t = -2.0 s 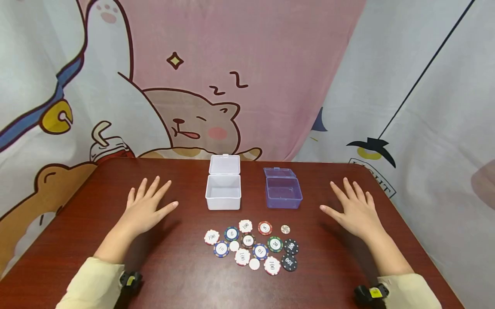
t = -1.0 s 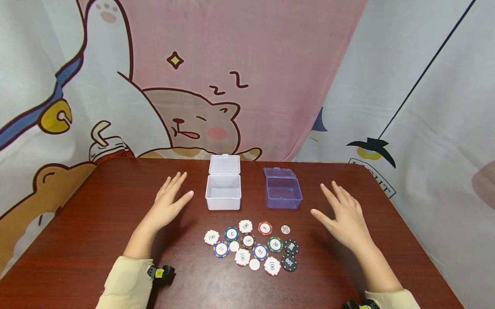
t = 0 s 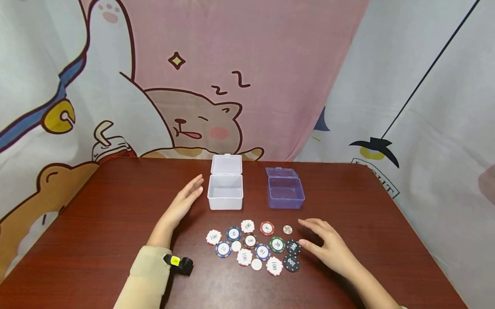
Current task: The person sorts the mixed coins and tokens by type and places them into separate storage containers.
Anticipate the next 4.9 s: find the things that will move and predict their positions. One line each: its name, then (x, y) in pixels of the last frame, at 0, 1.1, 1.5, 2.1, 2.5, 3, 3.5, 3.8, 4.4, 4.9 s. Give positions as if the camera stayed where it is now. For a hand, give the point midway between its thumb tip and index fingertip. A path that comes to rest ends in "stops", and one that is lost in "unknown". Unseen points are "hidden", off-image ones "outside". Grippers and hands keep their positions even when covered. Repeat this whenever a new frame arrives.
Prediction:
black 100 poker chip: (294, 247) (294, 247) (294, 248) (294, 248) (295, 248) (296, 246) (288, 236) (281, 229) (266, 211) (254, 198)
right hand: (305, 232) (299, 248) (298, 249) (297, 252) (298, 251) (298, 248) (292, 239) (284, 232) (270, 215) (257, 201)

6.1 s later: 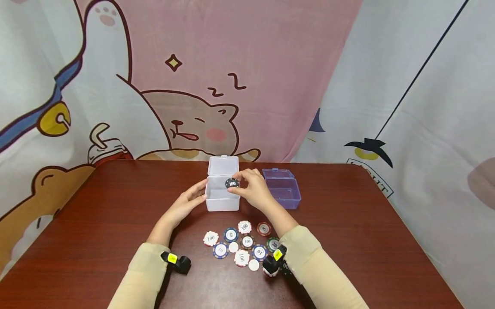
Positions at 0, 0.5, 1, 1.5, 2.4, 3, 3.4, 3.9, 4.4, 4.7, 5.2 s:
black 100 poker chip: (232, 184) (230, 186) (229, 186) (229, 198) stops
right hand: (236, 185) (234, 187) (232, 188) (233, 187) (227, 205) (218, 225) (212, 236) (212, 240) stops

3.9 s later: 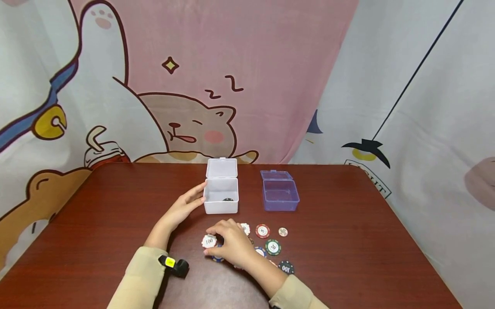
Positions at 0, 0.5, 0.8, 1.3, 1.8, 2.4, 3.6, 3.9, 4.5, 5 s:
white 100 poker chip with red marks: (209, 241) (209, 241) (209, 242) (208, 241) (208, 238) (221, 216) (227, 187) (226, 186) (227, 188) (230, 197)
right hand: (210, 243) (211, 243) (209, 243) (209, 243) (209, 240) (223, 218) (229, 188) stops

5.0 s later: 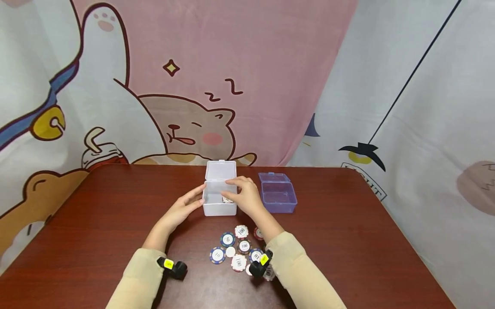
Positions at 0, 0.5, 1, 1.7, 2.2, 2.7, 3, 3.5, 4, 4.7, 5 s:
white 100 poker chip with red marks: (241, 231) (241, 231) (241, 231) (241, 231) (241, 231) (241, 231) (241, 230) (241, 229) (241, 225) (240, 211) (236, 203)
right hand: (229, 188) (234, 197) (238, 210) (243, 223) (242, 230) (242, 232) (243, 232) (243, 231) (242, 225) (242, 213) (237, 204)

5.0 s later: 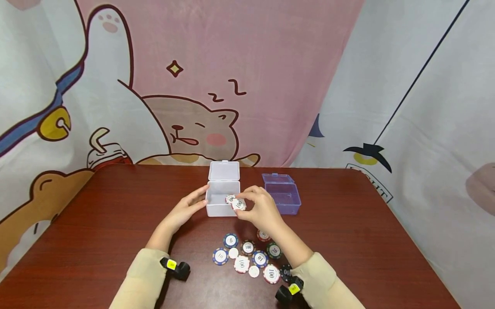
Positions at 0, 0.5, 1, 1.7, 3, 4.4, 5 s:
white 100 poker chip with red marks: (239, 204) (233, 195) (230, 190) (229, 190) (226, 198) stops
right hand: (240, 205) (235, 196) (231, 190) (230, 191) (230, 192) (241, 226) (248, 242)

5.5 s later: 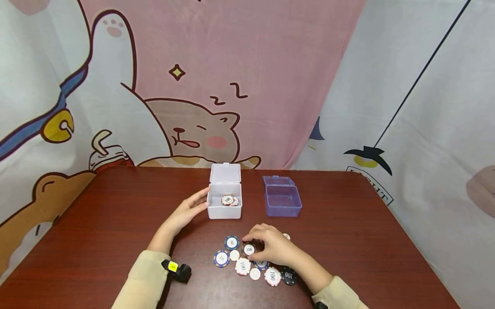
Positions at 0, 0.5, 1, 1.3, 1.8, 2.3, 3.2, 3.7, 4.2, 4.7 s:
brown-rimmed 100 poker chip: (249, 249) (249, 249) (251, 241) (252, 233) (247, 218) (242, 206) (234, 194) (232, 194) (231, 194) (233, 204)
right hand: (250, 251) (251, 251) (253, 243) (253, 234) (249, 220) (244, 207) (237, 195) stops

